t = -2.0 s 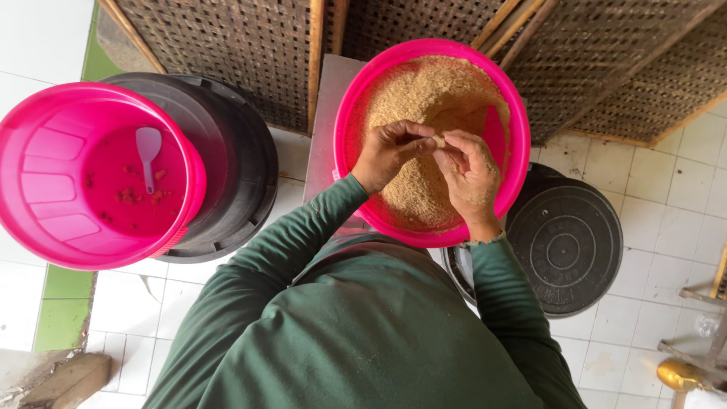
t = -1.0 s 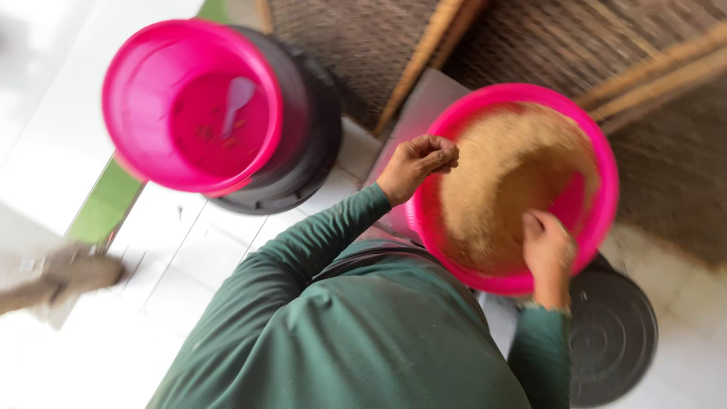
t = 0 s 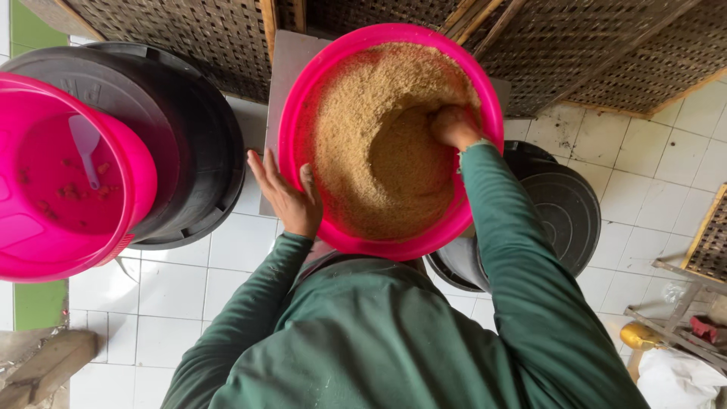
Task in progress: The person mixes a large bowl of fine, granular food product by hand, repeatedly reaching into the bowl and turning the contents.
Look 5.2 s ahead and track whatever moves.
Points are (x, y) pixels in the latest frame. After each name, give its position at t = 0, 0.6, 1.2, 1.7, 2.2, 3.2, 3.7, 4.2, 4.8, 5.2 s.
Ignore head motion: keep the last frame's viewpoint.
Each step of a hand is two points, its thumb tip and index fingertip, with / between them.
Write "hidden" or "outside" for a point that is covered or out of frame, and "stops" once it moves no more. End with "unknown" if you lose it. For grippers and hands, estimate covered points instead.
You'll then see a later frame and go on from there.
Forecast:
tan granular food: (389, 141) (397, 141) (403, 144) (400, 152) (401, 149) (396, 140) (396, 130) (405, 129) (413, 137) (406, 133)
left hand: (300, 164)/(259, 148) (310, 158)/(281, 141) (315, 158)/(289, 140) (317, 158)/(290, 140) (318, 157)/(292, 139) (311, 146)/(286, 131) (318, 144)/(293, 129) (331, 145)/(305, 125) (416, 139)/(420, 123) (421, 150)/(427, 135)
right hand: (440, 120)/(440, 113) (441, 131)/(436, 135) (430, 137)/(433, 123) (383, 204)/(414, 176) (408, 195)/(408, 178) (438, 118)/(440, 119) (429, 110)/(425, 99) (426, 128)/(425, 113) (433, 150)/(432, 124) (432, 145)/(431, 130)

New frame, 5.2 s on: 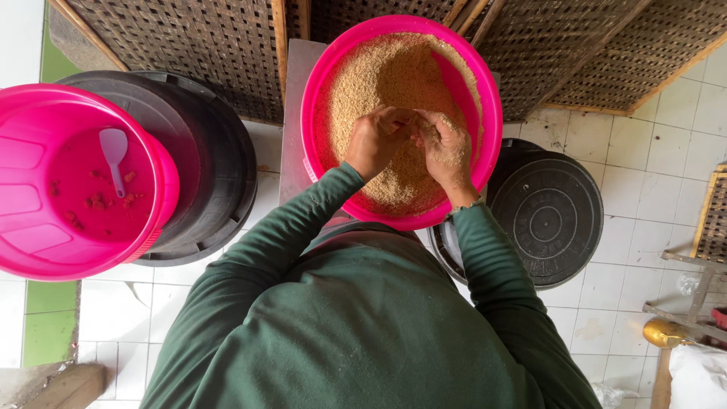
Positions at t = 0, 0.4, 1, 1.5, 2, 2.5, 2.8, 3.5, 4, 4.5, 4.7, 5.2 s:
pink plastic mixing bowl: (401, 123) (401, 123) (401, 123) (401, 123) (401, 123) (401, 123) (401, 123) (401, 123) (377, 141) (389, 137) (391, 132) (395, 131)
tan granular food: (398, 123) (399, 124) (397, 120) (392, 121) (392, 121) (392, 121) (392, 121) (392, 121) (381, 152) (392, 145) (391, 137) (396, 132)
left hand: (410, 128)/(414, 114) (412, 125)/(416, 113) (411, 124)/(416, 119) (416, 114)/(408, 93) (400, 102)/(401, 94) (389, 129)/(388, 109) (198, 144)/(188, 139) (282, 153)/(273, 155) (296, 179)/(286, 188) (303, 105)/(284, 114) (306, 104)/(288, 113) (312, 100)/(294, 108)
right hand: (420, 124)/(417, 110) (422, 133)/(425, 111) (428, 127)/(428, 114) (431, 118)/(436, 111) (422, 124)/(428, 112) (411, 138)/(408, 119) (456, 144)/(455, 137) (423, 92)/(421, 75) (424, 111)/(424, 104) (433, 142)/(431, 148) (431, 139)/(420, 146) (427, 137)/(420, 131)

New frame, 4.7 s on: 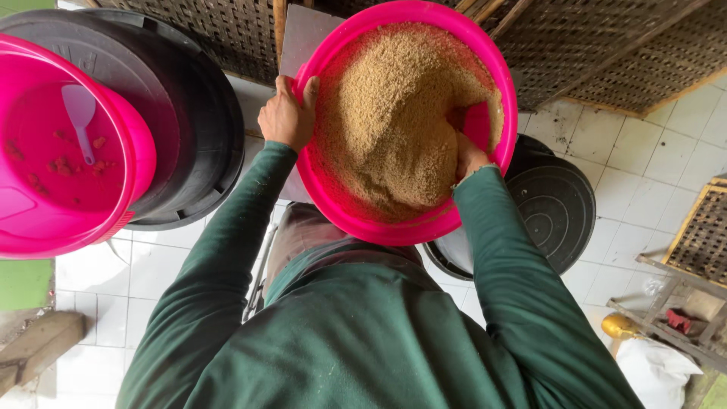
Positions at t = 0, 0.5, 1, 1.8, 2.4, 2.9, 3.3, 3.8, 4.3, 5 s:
tan granular food: (400, 122) (407, 119) (407, 128) (407, 134) (405, 128) (408, 127) (415, 125) (398, 114) (397, 113) (407, 122)
left hand: (315, 81)/(291, 86) (322, 76)/(299, 81) (337, 81)/(309, 61) (400, 126)/(403, 116) (403, 135)/(406, 119) (408, 138)/(412, 122) (401, 124)/(402, 120) (376, 148)/(378, 139) (374, 144)/(379, 135) (374, 150)/(378, 141)
right hand: (443, 130)/(429, 136) (439, 129)/(432, 119) (454, 114)/(439, 104) (441, 121)/(425, 114) (418, 133)/(412, 127) (420, 130)/(417, 130) (451, 139)/(442, 120) (447, 119)/(446, 117) (442, 116)/(436, 117) (422, 137)/(429, 108)

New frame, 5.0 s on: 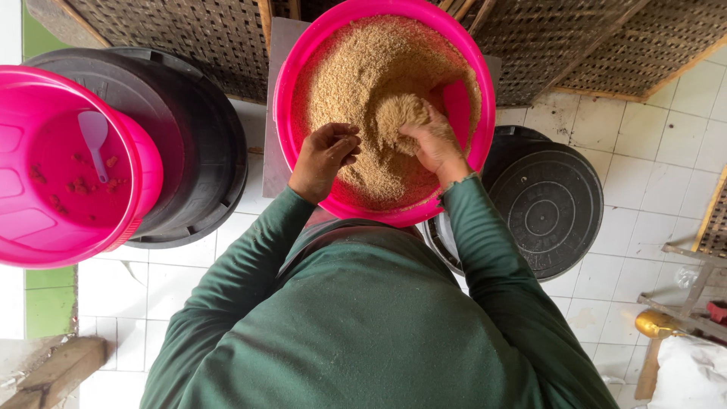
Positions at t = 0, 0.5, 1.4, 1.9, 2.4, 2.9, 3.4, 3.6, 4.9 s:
left hand: (353, 139)/(357, 132) (388, 134)/(388, 123) (378, 134)/(383, 133) (372, 138)/(377, 133) (386, 139)/(387, 130) (403, 135)/(402, 128) (362, 135)/(365, 139) (347, 147)/(351, 148) (346, 138)/(348, 138)
right hand: (402, 127)/(408, 99) (407, 124)/(401, 112) (418, 129)/(414, 103) (409, 128)/(408, 112) (414, 128)/(411, 124) (413, 128)/(409, 131) (438, 105)/(431, 86) (421, 104)/(420, 101) (418, 123)/(418, 104)

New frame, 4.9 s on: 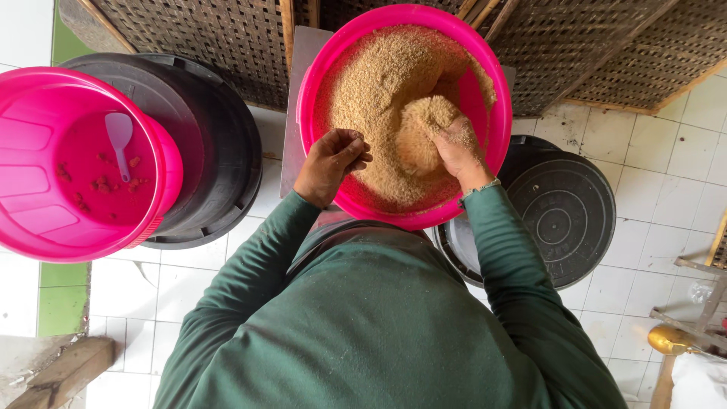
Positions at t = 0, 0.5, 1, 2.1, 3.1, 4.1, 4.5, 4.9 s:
tan granular food: (403, 117) (400, 118) (395, 118) (386, 113) (397, 121) (402, 114) (392, 114) (392, 114)
left hand: (357, 141)/(359, 141) (357, 138)/(360, 134) (354, 140)/(360, 140) (341, 144)/(345, 145) (337, 151)/(342, 152) (332, 144)/(337, 143) (348, 139)/(353, 139) (328, 135)/(333, 136)
right hand: (428, 127)/(428, 109) (430, 132)/(426, 118) (432, 139)/(432, 127) (483, 121)/(485, 99) (447, 99)/(445, 92) (406, 120)/(413, 94) (419, 116)/(419, 103) (419, 117)/(418, 116)

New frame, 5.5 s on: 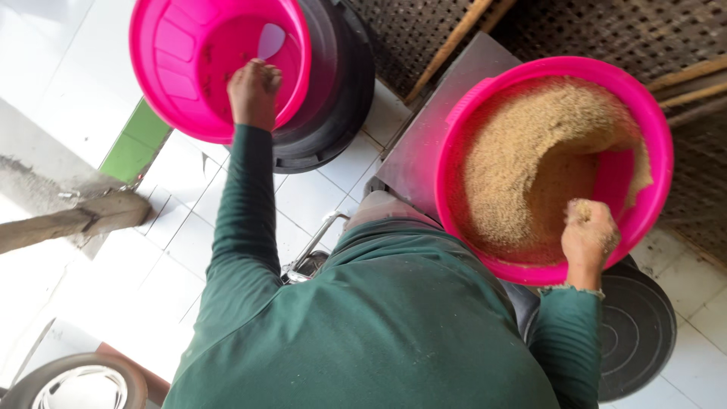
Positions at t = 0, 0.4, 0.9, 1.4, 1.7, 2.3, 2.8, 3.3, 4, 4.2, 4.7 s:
tan granular food: (542, 168) (542, 168) (519, 169) (515, 171) (522, 168) (551, 169) (554, 172) (561, 175) (555, 174) (555, 174) (541, 163)
left hand: (258, 63)/(263, 65) (235, 43)/(209, 47) (451, 148)/(427, 124) (460, 152)/(437, 128) (467, 154)/(446, 128) (574, 183)/(592, 166) (569, 189)/(581, 176) (558, 172)/(564, 169) (554, 183)/(566, 169) (542, 179)/(552, 171) (500, 165)/(509, 155)
right hand: (575, 204)/(577, 205) (579, 210)/(581, 211) (579, 155)/(579, 157) (569, 167)/(567, 168) (558, 176)/(566, 167) (570, 181)/(570, 165) (567, 187)/(572, 172) (565, 188)/(568, 172) (568, 192)/(566, 183) (576, 197)/(577, 187) (596, 183)/(596, 170)

